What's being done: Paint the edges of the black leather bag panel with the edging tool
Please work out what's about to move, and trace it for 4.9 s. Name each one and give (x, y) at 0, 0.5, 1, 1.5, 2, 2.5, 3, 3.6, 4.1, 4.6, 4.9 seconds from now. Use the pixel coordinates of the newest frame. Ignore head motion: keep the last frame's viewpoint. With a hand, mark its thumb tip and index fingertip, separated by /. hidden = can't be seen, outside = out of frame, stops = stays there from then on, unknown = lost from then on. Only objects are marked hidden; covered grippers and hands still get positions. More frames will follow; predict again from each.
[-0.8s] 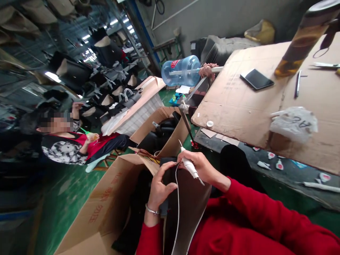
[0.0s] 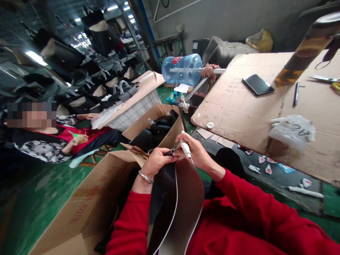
black leather bag with beige lining: (178, 202) (186, 201) (185, 178) (198, 178) (198, 179) (197, 185) (198, 188) (197, 190) (199, 189) (197, 183) (196, 182)
white edging tool: (186, 149) (198, 155) (245, 127) (231, 127) (232, 125) (244, 120) (227, 138) (220, 143) (216, 142) (235, 129) (228, 126)
left hand: (180, 160)/(180, 157) (185, 159)/(184, 159) (180, 144)/(178, 145) (200, 152)/(199, 153) (200, 153)/(200, 154) (199, 155)/(199, 155) (201, 157)/(201, 156) (201, 157)/(201, 156) (201, 158)/(201, 161) (200, 156)/(199, 157) (200, 156)/(200, 158)
right hand: (174, 153)/(178, 146) (189, 151)/(188, 145) (229, 124)/(226, 125) (217, 125)/(218, 126) (219, 124)/(219, 126) (232, 118)/(230, 119) (218, 136)/(215, 140) (211, 143)/(210, 148) (208, 143)/(209, 150) (222, 127)/(220, 128) (216, 125)/(215, 126)

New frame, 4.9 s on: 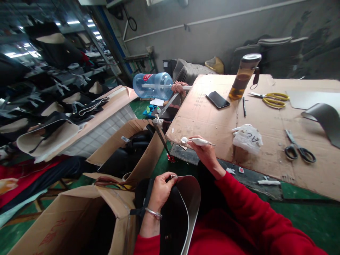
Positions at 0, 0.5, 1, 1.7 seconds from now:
black leather bag with beige lining: (177, 211) (177, 212) (178, 216) (175, 222)
white edging tool: (200, 142) (195, 139) (204, 138) (201, 159)
right hand: (188, 142)/(189, 142) (185, 140)/(187, 143) (192, 138)/(192, 141) (192, 160)/(190, 163)

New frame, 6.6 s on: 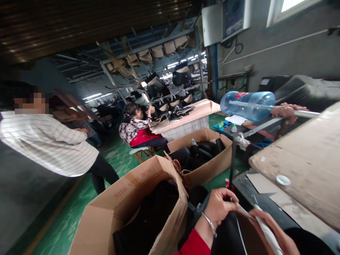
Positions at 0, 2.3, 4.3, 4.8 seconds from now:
black leather bag with beige lining: (234, 234) (189, 195) (202, 213) (212, 228)
white edging tool: (267, 232) (269, 209) (228, 185) (240, 178)
left hand: (244, 205)/(237, 201) (167, 202)/(164, 199) (173, 207)/(176, 197) (153, 223)/(156, 229)
right hand: (255, 224)/(252, 214) (252, 202)/(254, 193) (220, 181)/(222, 178) (229, 178)/(230, 172)

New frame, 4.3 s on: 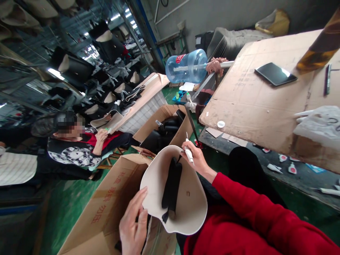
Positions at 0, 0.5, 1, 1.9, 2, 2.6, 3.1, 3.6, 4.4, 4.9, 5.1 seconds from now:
black leather bag with beige lining: (174, 190) (181, 201) (198, 208) (201, 204) (201, 204) (208, 181) (212, 179) (212, 179) (210, 184) (209, 191) (209, 193)
white edging tool: (189, 152) (194, 144) (204, 160) (202, 154) (202, 154) (254, 119) (248, 122) (251, 122) (266, 118) (239, 136) (231, 138)
left hand: (145, 206)/(146, 194) (114, 252)/(129, 244) unknown
right hand: (182, 153)/(183, 149) (185, 148)/(186, 143) (194, 161)/(195, 159) (192, 155)/(193, 150) (194, 153)/(193, 148) (240, 116)/(237, 119) (233, 121)/(232, 123) (236, 120)/(234, 122) (249, 115)/(247, 112) (230, 135)/(224, 139) (222, 138)/(218, 142)

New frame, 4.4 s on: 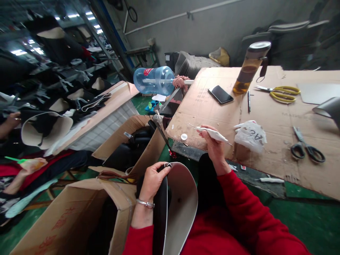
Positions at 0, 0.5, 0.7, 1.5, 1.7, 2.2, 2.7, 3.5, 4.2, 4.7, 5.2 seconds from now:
black leather bag with beige lining: (174, 205) (173, 215) (172, 217) (173, 219) (175, 220) (175, 210) (176, 207) (174, 212) (173, 219) stops
white edging tool: (214, 134) (195, 152) (189, 154) (187, 152) (185, 149) (207, 138) (203, 139) (209, 139) (200, 153) (190, 159) (188, 161)
left hand: (171, 167)/(170, 166) (171, 172)/(171, 169) (170, 174)/(171, 171) (172, 174)/(174, 175) (174, 175)/(175, 177) (171, 170)/(172, 171) (173, 170)/(172, 173) (169, 170)/(168, 170) (166, 174)/(166, 172) stops
right hand: (202, 132)/(201, 128) (187, 152)/(185, 155) (181, 156)/(180, 159) (178, 155)/(180, 161) (176, 153)/(180, 160) (196, 137)/(195, 138) (192, 139)/(191, 138) (197, 138)/(196, 136) (190, 153)/(188, 152) (181, 162)/(180, 162) (179, 165)/(177, 165)

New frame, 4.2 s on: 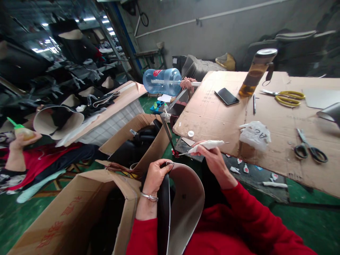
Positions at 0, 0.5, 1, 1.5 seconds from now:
white edging tool: (207, 146) (198, 152) (196, 153) (200, 169)
right hand: (199, 145)/(195, 146) (190, 153)/(187, 154) (188, 156)/(185, 157) (187, 172)/(181, 168)

